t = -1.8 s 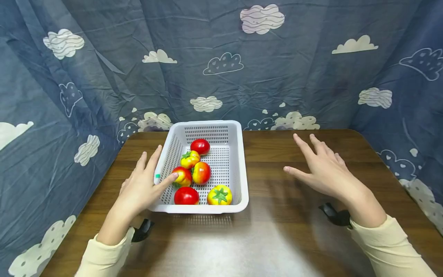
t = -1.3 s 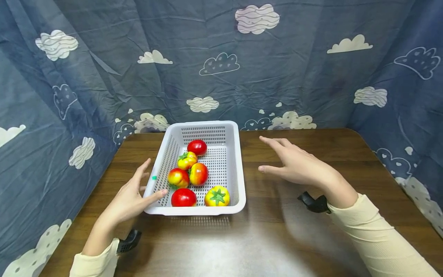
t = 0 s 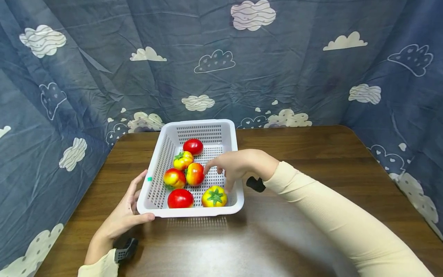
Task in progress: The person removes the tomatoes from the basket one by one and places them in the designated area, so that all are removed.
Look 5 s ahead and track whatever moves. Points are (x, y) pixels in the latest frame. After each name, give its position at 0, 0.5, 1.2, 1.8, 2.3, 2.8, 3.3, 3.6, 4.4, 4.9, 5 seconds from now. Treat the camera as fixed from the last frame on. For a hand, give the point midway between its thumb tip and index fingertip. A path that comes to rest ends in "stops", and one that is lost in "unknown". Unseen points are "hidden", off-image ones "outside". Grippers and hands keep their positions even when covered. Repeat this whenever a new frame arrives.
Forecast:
red and yellow tomato with green stem: (215, 198) (215, 198) (213, 198) (207, 195) (209, 179) (215, 160) (224, 148) (227, 146) (239, 136) (251, 139) (253, 140)
right hand: (222, 183) (223, 191) (221, 196) (215, 193) (216, 177) (223, 159) (233, 147) (236, 144) (248, 136) (259, 139) (261, 141)

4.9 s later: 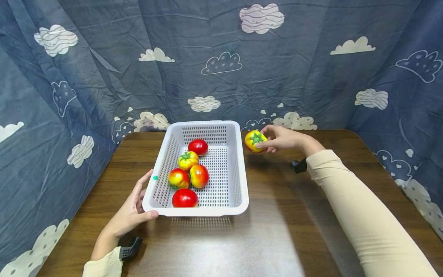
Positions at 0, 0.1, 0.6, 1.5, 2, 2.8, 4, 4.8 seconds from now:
red and yellow tomato with green stem: (256, 141) (258, 142) (265, 151) stops
right hand: (264, 142) (266, 143) (274, 150) (273, 149) (273, 149) (276, 149) (258, 128) (210, 155)

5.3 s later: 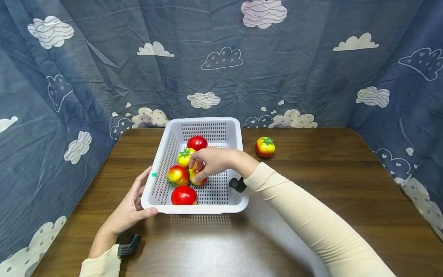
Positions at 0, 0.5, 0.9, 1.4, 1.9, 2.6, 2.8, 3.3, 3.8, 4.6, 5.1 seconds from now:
red and yellow tomato with green stem: (198, 174) (196, 170) (196, 168) (196, 168) (197, 166) (203, 159) (206, 155) (213, 151) (214, 151) (235, 138) (250, 135)
right hand: (200, 174) (200, 173) (203, 169) (204, 167) (204, 166) (211, 158) (214, 156) (220, 151) (222, 150) (244, 138) (259, 136)

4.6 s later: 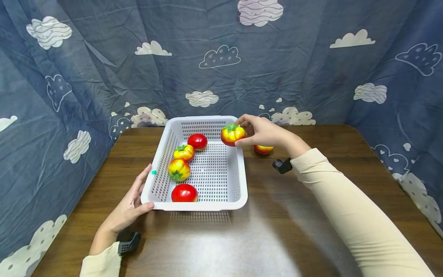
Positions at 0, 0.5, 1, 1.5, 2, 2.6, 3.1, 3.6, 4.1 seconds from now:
red and yellow tomato with green stem: (233, 135) (248, 132) (265, 129) (277, 130) (286, 134) (286, 141) stops
right hand: (242, 135) (257, 133) (272, 130) (285, 131) (293, 134) (293, 141) stops

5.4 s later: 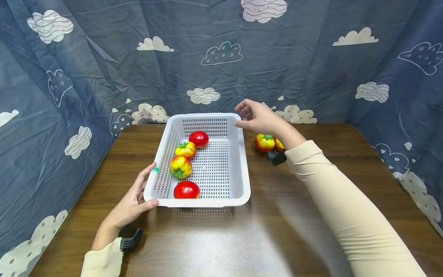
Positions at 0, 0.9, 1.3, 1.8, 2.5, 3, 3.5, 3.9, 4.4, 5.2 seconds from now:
red and yellow tomato with green stem: (186, 191) (186, 191) (186, 191) (182, 191) (180, 191) (180, 190) (185, 182) (192, 170) (200, 158) (222, 138)
right hand: (242, 119) (195, 177) (193, 188) (190, 190) (189, 191) (189, 190) (194, 180) (200, 169) (207, 158) (229, 138)

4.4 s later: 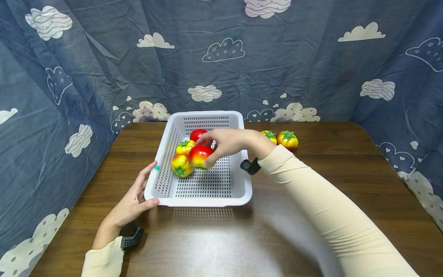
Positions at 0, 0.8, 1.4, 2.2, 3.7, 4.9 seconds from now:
red and yellow tomato with green stem: (201, 157) (223, 136) (234, 134) (255, 133) (301, 132) (314, 140)
right hand: (208, 156) (231, 137) (242, 135) (262, 132) (307, 129) (320, 137)

